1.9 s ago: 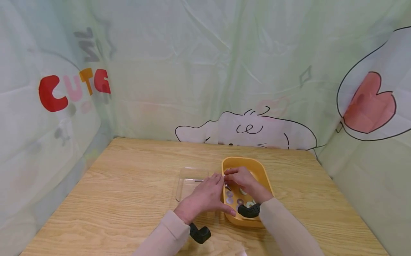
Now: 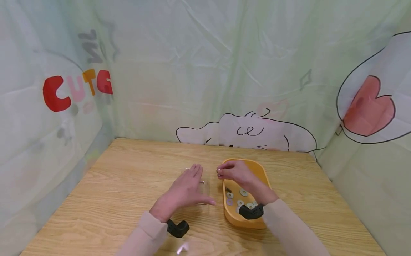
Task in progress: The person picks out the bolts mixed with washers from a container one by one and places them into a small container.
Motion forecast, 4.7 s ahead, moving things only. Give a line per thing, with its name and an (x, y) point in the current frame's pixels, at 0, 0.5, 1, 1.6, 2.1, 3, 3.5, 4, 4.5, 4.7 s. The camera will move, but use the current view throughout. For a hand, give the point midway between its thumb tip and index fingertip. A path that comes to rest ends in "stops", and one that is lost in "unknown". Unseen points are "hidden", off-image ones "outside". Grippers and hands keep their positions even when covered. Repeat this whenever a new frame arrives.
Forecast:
small silver bolt: (218, 173) (209, 176) (200, 181) (195, 185) (195, 187) hidden hidden hidden hidden hidden
right hand: (227, 170) (217, 174) (208, 177) (204, 184) (204, 183) (218, 176) (230, 172) (240, 174) (242, 180) (242, 182)

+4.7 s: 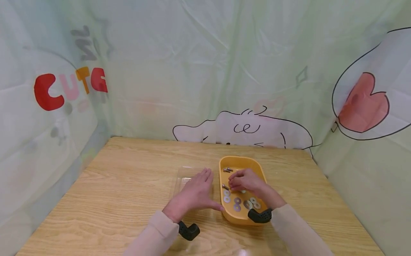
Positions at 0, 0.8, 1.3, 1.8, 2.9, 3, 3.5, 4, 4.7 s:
small silver bolt: (225, 187) (224, 186) (225, 186) hidden (223, 177) (222, 177) (211, 177) (202, 180) (191, 185)
left hand: (228, 189) (236, 192) (237, 193) (237, 193) (224, 185) (222, 185) (210, 182) (202, 183) (195, 184)
right hand: (239, 180) (234, 182) (233, 182) (231, 180) (232, 172) (231, 171) (220, 172) (211, 175) (200, 180)

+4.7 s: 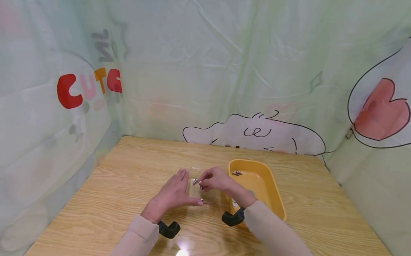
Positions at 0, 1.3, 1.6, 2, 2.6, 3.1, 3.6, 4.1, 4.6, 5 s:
small silver bolt: (201, 186) (204, 207) stops
left hand: (204, 186) (207, 184) (213, 183) (219, 182) (226, 182) unknown
right hand: (209, 182) (220, 176) (229, 173) (235, 172) (248, 170) (253, 170) (253, 172) (250, 174) (246, 174) (242, 177)

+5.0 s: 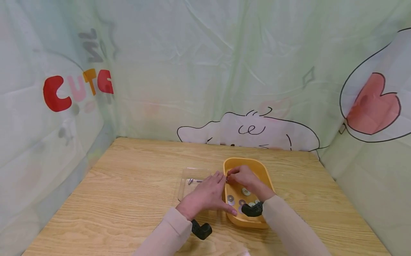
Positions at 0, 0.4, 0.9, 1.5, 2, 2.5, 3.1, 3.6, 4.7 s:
small silver bolt: (229, 176) (229, 176) (229, 176) (229, 176) (231, 176) (229, 174) (221, 173) (210, 176) (198, 187)
left hand: (241, 191) (241, 192) (242, 192) (241, 191) (236, 187) (225, 184) (211, 183) unknown
right hand: (237, 175) (236, 178) (235, 178) (237, 176) (241, 171) (237, 170) (230, 171) (219, 175) (209, 182)

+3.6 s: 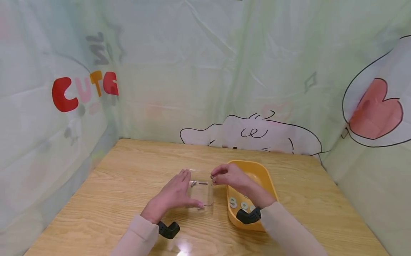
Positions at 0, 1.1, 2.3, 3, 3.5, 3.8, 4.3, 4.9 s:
small silver bolt: (213, 178) (201, 189) (205, 192) stops
right hand: (221, 177) (211, 184) (223, 176) (239, 173) (246, 173) (249, 174) (246, 174) (241, 176)

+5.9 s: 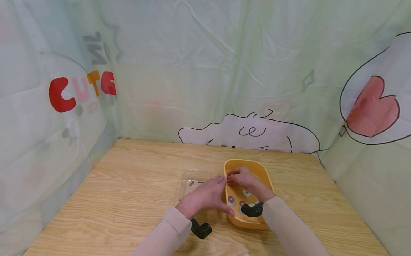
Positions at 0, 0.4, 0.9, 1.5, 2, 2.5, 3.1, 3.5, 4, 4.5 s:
small silver bolt: (229, 176) (229, 176) (229, 175) (228, 173) (222, 172) (215, 174) (207, 178) (202, 182) (199, 185) (197, 188)
right hand: (236, 176) (236, 176) (239, 172) (237, 169) (232, 169) (225, 171) (216, 175) (211, 178) (206, 182) (204, 183)

